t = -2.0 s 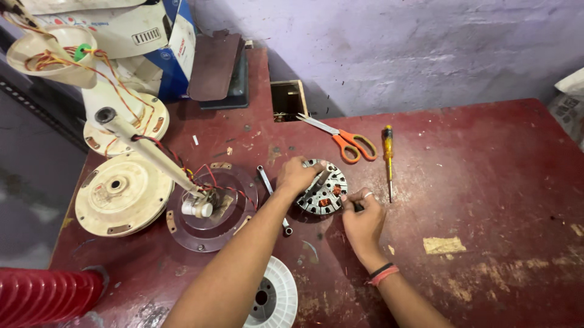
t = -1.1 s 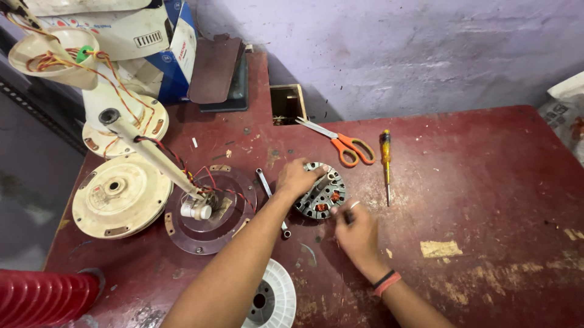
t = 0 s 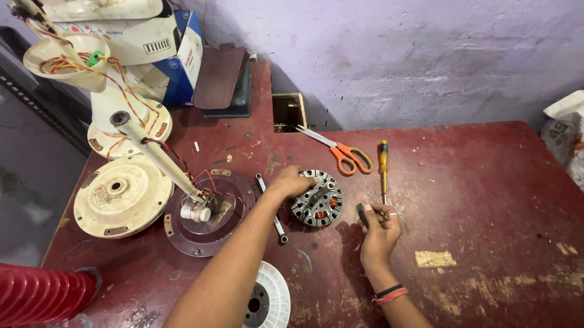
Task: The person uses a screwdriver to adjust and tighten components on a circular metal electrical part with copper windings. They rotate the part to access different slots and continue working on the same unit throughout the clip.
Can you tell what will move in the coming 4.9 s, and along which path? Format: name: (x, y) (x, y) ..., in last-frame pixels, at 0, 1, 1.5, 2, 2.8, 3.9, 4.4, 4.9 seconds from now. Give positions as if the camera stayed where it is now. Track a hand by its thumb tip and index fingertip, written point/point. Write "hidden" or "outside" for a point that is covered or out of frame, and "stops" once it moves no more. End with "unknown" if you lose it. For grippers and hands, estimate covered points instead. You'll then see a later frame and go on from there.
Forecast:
round metal stator with copper windings: (317, 199) (319, 197) (321, 200) (310, 213) stops
yellow screwdriver: (383, 176) (386, 175) (392, 176) (366, 171) (359, 165) (362, 165) (361, 166) (359, 170)
dark green sandpaper strip: (363, 217) (330, 278) stops
left hand: (316, 180)/(303, 174) (318, 172)/(316, 169) (322, 176)/(322, 170) (310, 186)/(309, 179) (313, 182)/(313, 175) (310, 184)/(311, 176) (311, 187)/(314, 179) (309, 187)/(313, 182)
right hand: (369, 206)/(373, 206) (386, 196)/(393, 193) (360, 194)/(361, 189) (333, 198)/(339, 186) (334, 197)/(338, 183) (332, 198)/(337, 185) (331, 201)/(333, 188) (327, 201)/(332, 191)

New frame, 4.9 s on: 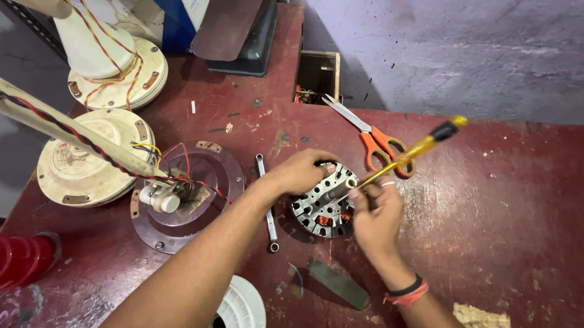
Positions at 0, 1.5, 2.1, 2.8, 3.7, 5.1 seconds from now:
yellow screwdriver: (401, 160) (412, 169) (404, 171) (398, 171) (410, 175) (415, 179)
left hand: (334, 169)/(341, 164) (331, 170)/(336, 164) (329, 170)/(333, 162) (329, 171)/(333, 163) (326, 170)/(328, 162) (314, 170)/(320, 162)

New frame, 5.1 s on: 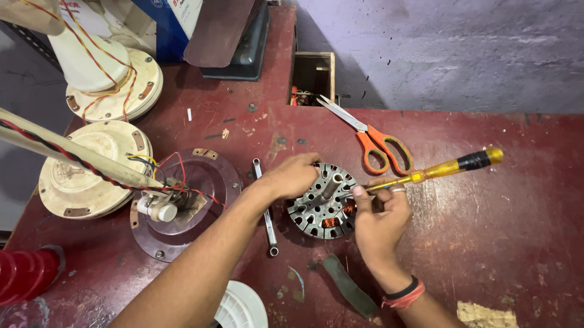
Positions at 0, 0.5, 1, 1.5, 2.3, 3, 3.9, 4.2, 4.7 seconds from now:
round metal stator with copper windings: (324, 201) (323, 202) (323, 201) (325, 201) (325, 201) (327, 200) (324, 202) (321, 208) (304, 182)
yellow screwdriver: (416, 177) (401, 179) (397, 181) (397, 177) (400, 175) (397, 164) (401, 168) (417, 210) (372, 229)
left hand: (315, 171)/(320, 163) (328, 170)/(330, 160) (336, 175)/(325, 161) (338, 175)/(333, 160) (329, 177)/(336, 161) (331, 178)/(340, 161) (328, 181)/(332, 162) (320, 183)/(322, 164) (298, 161)/(299, 146)
right hand: (353, 190)/(365, 185) (348, 192)/(358, 186) (347, 194)/(358, 187) (345, 195)/(355, 188) (350, 195)/(360, 186) (349, 193)/(357, 183) (350, 195)/(359, 188) (357, 197)/(366, 194) (338, 193)/(341, 187)

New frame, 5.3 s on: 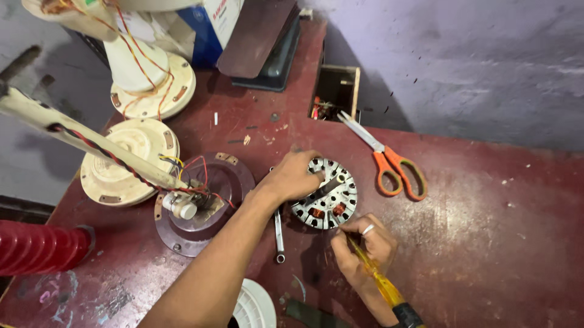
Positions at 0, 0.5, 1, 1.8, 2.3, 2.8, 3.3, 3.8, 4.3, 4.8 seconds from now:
yellow screwdriver: (370, 265) (373, 281) (371, 278) (365, 273) (366, 272) (370, 274) (373, 276) (365, 273) (407, 250) (417, 166)
left hand: (324, 172)/(319, 155) (335, 174)/(318, 160) (334, 172)/(317, 160) (335, 172)/(318, 158) (334, 172)/(317, 159) (333, 172)/(317, 162) (334, 172)/(317, 160) (333, 173)/(314, 158) (354, 177)/(325, 155) (333, 179)/(336, 155)
right hand: (341, 229)/(346, 227) (345, 234)/(349, 228) (342, 227)/(347, 234) (342, 229)/(347, 235) (341, 228)/(347, 238) (343, 230)/(349, 238) (343, 231)/(349, 238) (342, 231)/(346, 235) (375, 205)/(383, 196) (367, 182)/(366, 190)

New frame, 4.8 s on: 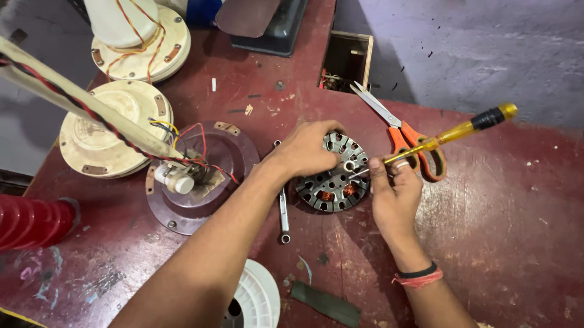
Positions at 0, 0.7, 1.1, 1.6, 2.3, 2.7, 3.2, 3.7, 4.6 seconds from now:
yellow screwdriver: (429, 144) (422, 151) (430, 148) (423, 142) (412, 146) (418, 143) (411, 145) (406, 148) (405, 147)
left hand: (338, 156)/(341, 130) (339, 158)/(353, 129) (339, 158)/(351, 129) (340, 159)/(354, 128) (339, 159)/(355, 128) (338, 160)/(354, 129) stops
right hand: (373, 160)/(371, 168) (368, 167)/(366, 171) (370, 166)/(368, 169) (369, 166)/(367, 169) (372, 171)/(367, 169) (371, 169)/(367, 168) (370, 172)/(365, 168) (368, 175)/(362, 168) (365, 170)/(363, 167)

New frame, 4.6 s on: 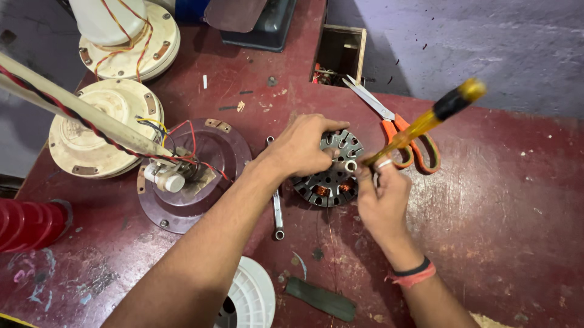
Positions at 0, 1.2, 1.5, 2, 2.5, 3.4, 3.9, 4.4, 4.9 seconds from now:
round metal stator with copper windings: (328, 168) (329, 161) stops
yellow screwdriver: (400, 140) (458, 164) (451, 172) (426, 195) (395, 214) (386, 212) (384, 211) (384, 213) (379, 221)
left hand: (332, 153)/(345, 124) (333, 125)/(317, 119) (323, 134)/(310, 118) (328, 131)/(318, 120) (331, 131)/(310, 118) (330, 132)/(316, 118) (331, 132)/(316, 117) (331, 132)/(313, 118) (328, 132)/(309, 122)
right hand: (361, 164)/(359, 161) (395, 150)/(389, 149) (388, 152)/(385, 150) (373, 160)/(376, 155) (340, 185)/(345, 182) (334, 192)/(337, 184) (334, 191)/(337, 183) (334, 190)/(340, 185) (335, 187)/(343, 185)

